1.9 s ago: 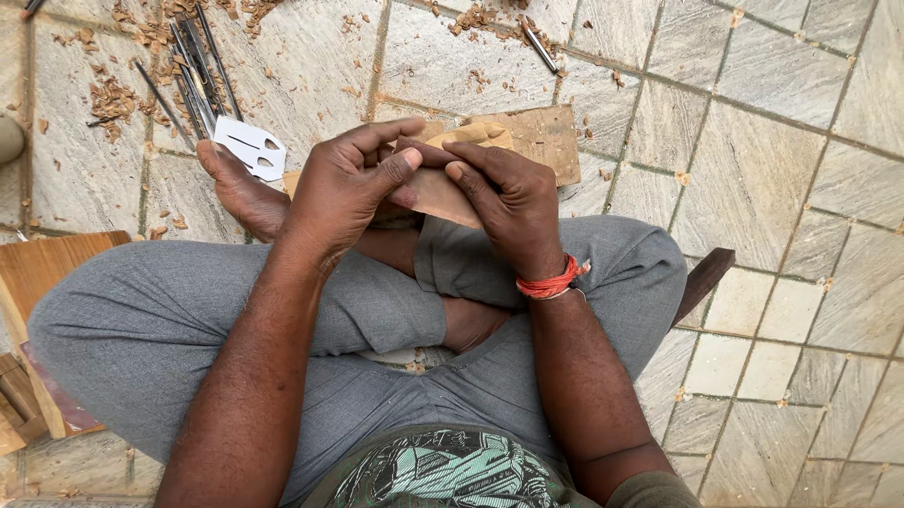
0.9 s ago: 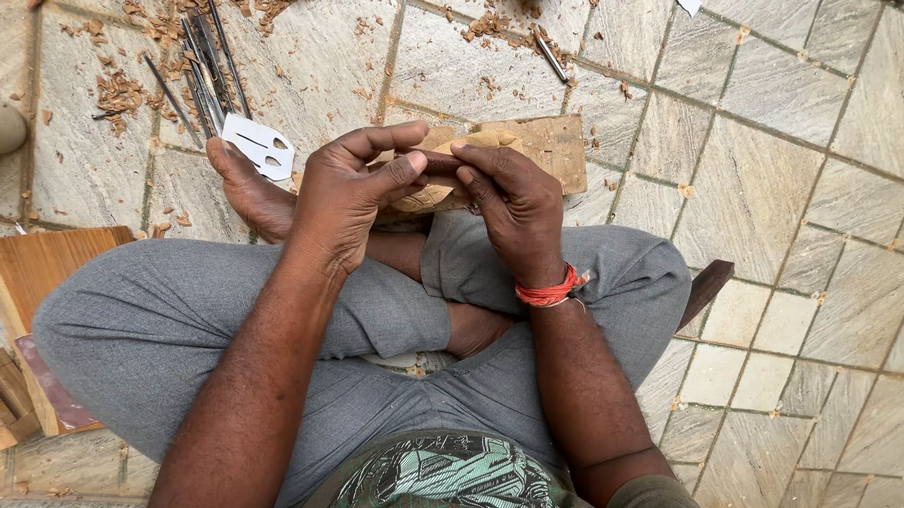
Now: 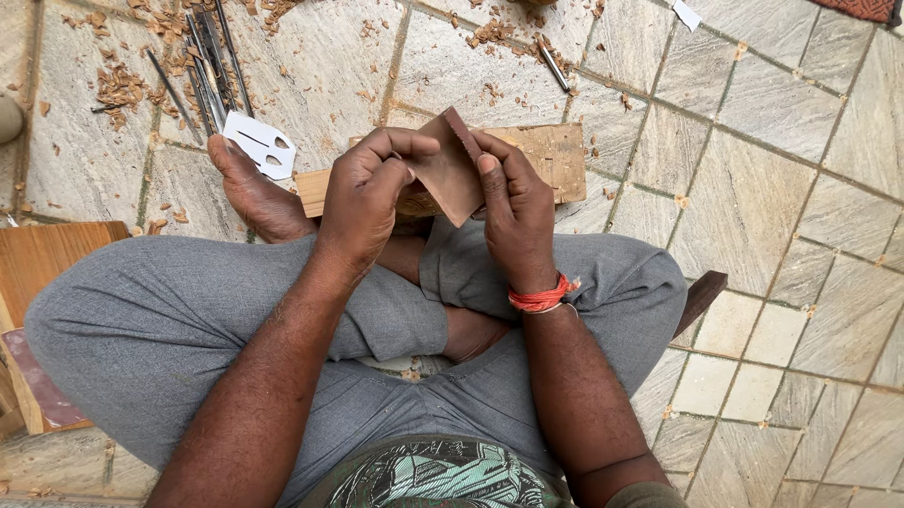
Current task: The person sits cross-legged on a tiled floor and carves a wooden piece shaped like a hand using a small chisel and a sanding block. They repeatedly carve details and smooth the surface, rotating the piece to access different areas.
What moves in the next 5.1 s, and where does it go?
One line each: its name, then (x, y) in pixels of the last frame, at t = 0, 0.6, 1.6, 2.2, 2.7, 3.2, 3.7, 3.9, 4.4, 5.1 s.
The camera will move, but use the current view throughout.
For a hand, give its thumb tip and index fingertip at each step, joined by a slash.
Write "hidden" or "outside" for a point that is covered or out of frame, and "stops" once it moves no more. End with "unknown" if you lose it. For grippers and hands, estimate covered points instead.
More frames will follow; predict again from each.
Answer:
reddish-brown sandpaper sheet/roll: (449, 165) (444, 197) (458, 192) (455, 188) (455, 184) (451, 181) (447, 177) (452, 184) (470, 151) (486, 188)
left hand: (403, 160)/(430, 150) (444, 174)/(440, 130) (444, 173)/(444, 156) (442, 172)/(452, 155) (438, 176)/(444, 158) (434, 166)/(438, 149) (442, 186)/(447, 156) (440, 182)/(445, 158) (454, 181)/(421, 159) (465, 236)/(442, 176)
right hand: (483, 160)/(471, 137) (464, 173)/(457, 167) (473, 186)/(466, 166) (475, 181)/(466, 159) (478, 184)/(468, 154) (473, 179)/(467, 159) (474, 191)/(469, 173) (475, 197)/(466, 180) (477, 181)/(450, 138) (478, 198)/(480, 173)

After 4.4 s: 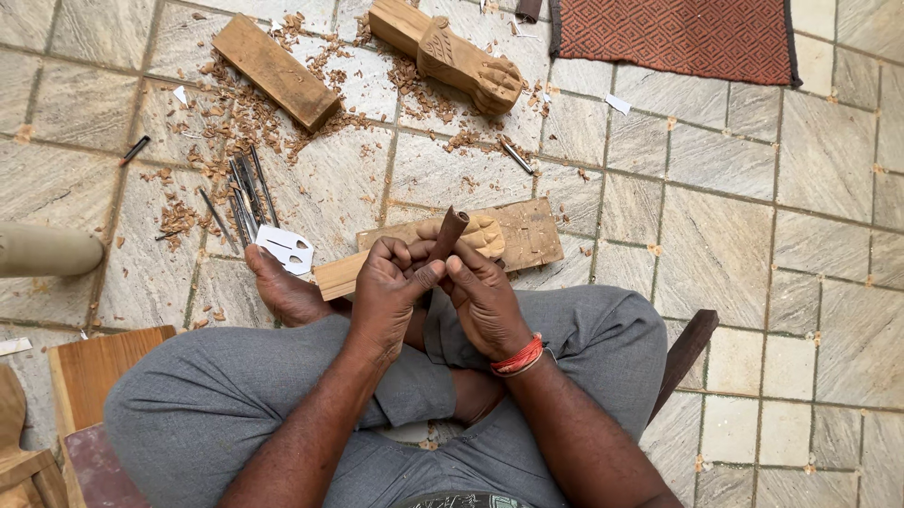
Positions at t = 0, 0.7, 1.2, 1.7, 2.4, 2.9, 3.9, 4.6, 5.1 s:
reddish-brown sandpaper sheet/roll: (446, 237) (466, 264) (477, 263) (526, 230) (442, 266) (431, 253) (444, 226) (432, 267) (447, 211)
carved wooden paw-shaped piece: (407, 255) (407, 255) (407, 255) (407, 255) (393, 279) (383, 278) (393, 280) (395, 277) (400, 277)
left hand: (438, 262)/(411, 250) (454, 305)/(431, 261) (451, 303)/(446, 293) (373, 311)/(341, 241) (386, 297)/(345, 249) (357, 276)/(339, 261) (351, 280)/(334, 268) stops
right hand: (452, 258)/(430, 230) (459, 273)/(460, 253) (462, 264)/(474, 259) (519, 246)/(520, 221) (444, 280)/(447, 262) (439, 274)/(433, 246) (446, 240)/(445, 228) (442, 284)/(440, 264) (449, 225)/(445, 214)

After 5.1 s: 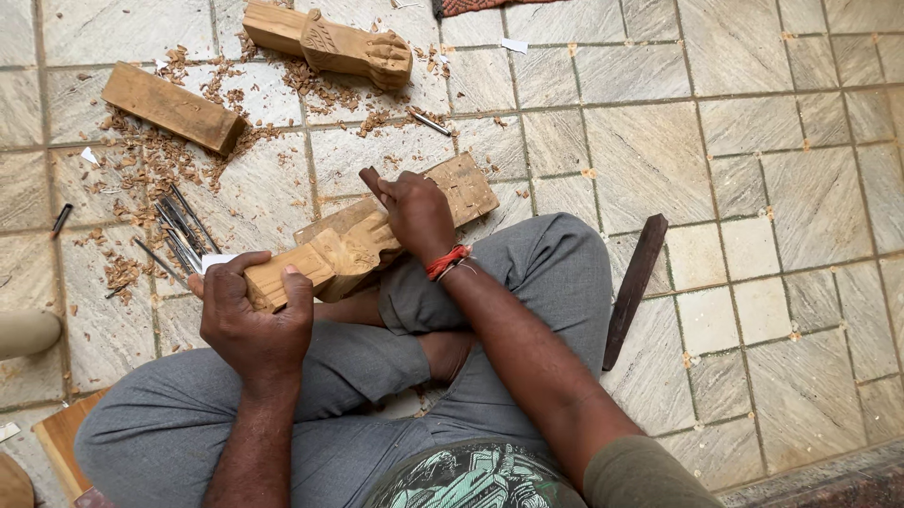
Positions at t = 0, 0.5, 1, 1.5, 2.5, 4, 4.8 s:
reddish-brown sandpaper sheet/roll: (376, 186) (382, 198) (376, 198) (379, 234) (373, 209) (366, 224) (403, 202)
carved wooden paw-shaped piece: (331, 255) (334, 262) (334, 255) (329, 261) (331, 257) (321, 250) (303, 230)
left hand: (286, 273)/(265, 266) (291, 276)/(269, 267) (295, 275)/(274, 266) (294, 273)/(274, 265) (292, 280)/(271, 273) (264, 263)/(261, 261) (221, 210)/(216, 213)
right hand: (381, 199)/(375, 190) (389, 206)/(385, 194) (379, 211)/(367, 190) (394, 254)/(379, 221) (387, 233)/(369, 209) (389, 233)/(365, 212) (412, 208)/(405, 186)

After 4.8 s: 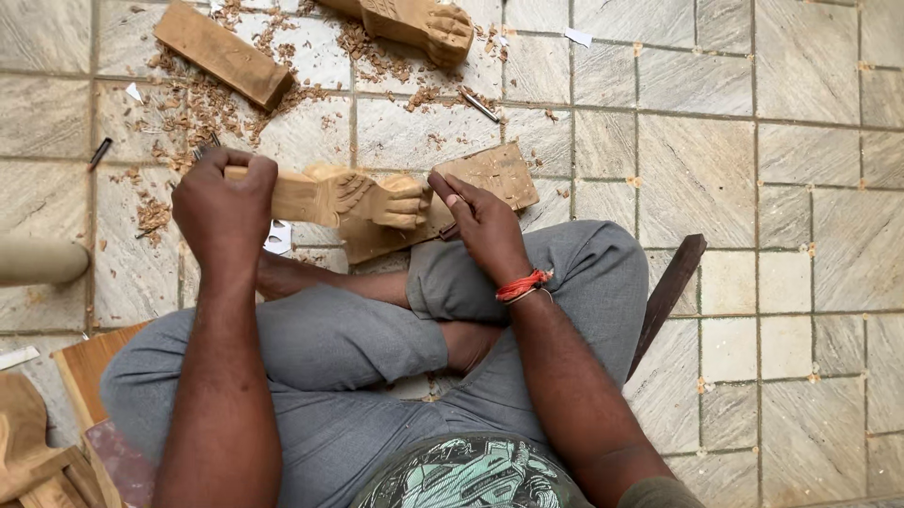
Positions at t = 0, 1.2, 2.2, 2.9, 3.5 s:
reddish-brown sandpaper sheet/roll: (439, 185) (398, 200) (406, 176) (410, 194) (419, 175)
carved wooden paw-shaped piece: (333, 198) (348, 227) (349, 216) (353, 213) (355, 223)
left hand: (256, 163)/(249, 166) (300, 218)/(281, 226) (295, 215)/(278, 223) stops
right hand: (448, 192)/(442, 169) (421, 231)/(405, 184) (412, 203)/(402, 175) (418, 215)/(401, 183) (426, 181)/(418, 160)

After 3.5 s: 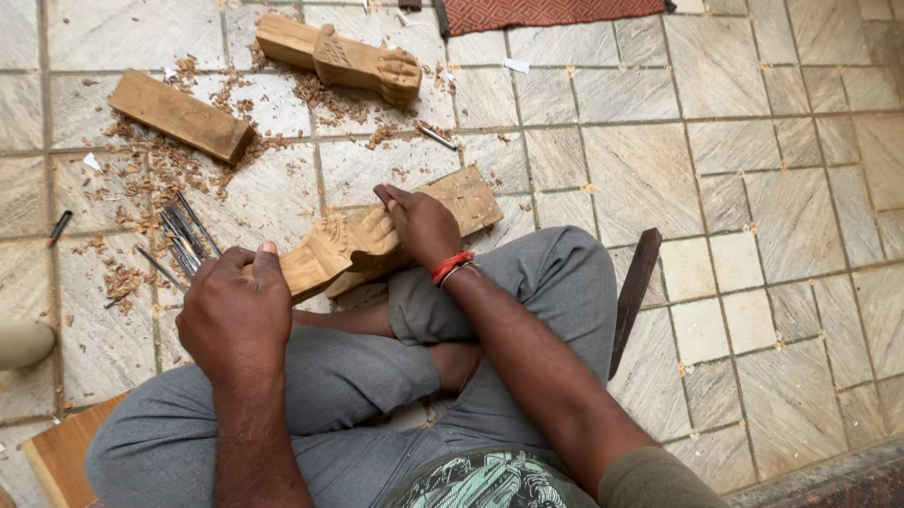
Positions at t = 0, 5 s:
reddish-brown sandpaper sheet/roll: (384, 198) (426, 193)
carved wooden paw-shaped piece: (329, 248) (296, 220)
left hand: (266, 249)/(251, 260) (194, 126)/(209, 163)
right hand: (391, 202)/(382, 183) (373, 263)/(381, 258)

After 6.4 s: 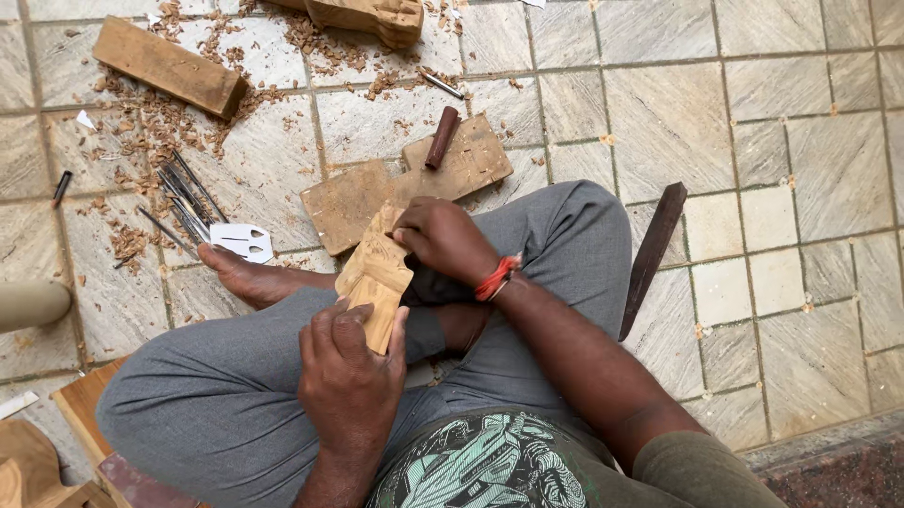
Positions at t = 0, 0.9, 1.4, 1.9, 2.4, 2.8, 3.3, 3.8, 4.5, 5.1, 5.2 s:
carved wooden paw-shaped piece: (379, 274) (376, 272) (373, 271) (365, 261) (345, 252) (347, 250) (343, 249) (349, 251) (286, 171) (302, 170) (308, 177)
small dark sandpaper scrap: (391, 236) (410, 205) (403, 216) (397, 227) (396, 197) (388, 205) (394, 189) (396, 208) (394, 191) (354, 223) (369, 233)
left hand: (404, 314)/(363, 309) (403, 313)/(353, 315) (399, 311)/(350, 315) (386, 303)/(328, 300) (348, 292)/(292, 293) (348, 285)/(294, 281) (344, 283)/(287, 284) (349, 285)/(294, 287) (208, 108)/(161, 111) (230, 95)/(229, 83) (238, 100)/(239, 91)
right hand: (395, 231)/(401, 230) (412, 214)/(411, 212) (398, 237)/(403, 240) (403, 220)/(408, 220) (396, 206)/(410, 209) (389, 203)/(405, 206) (395, 198)/(411, 202) (398, 213)/(411, 215) (403, 194)/(398, 189) (359, 230)/(360, 222) (366, 233)/(367, 225)

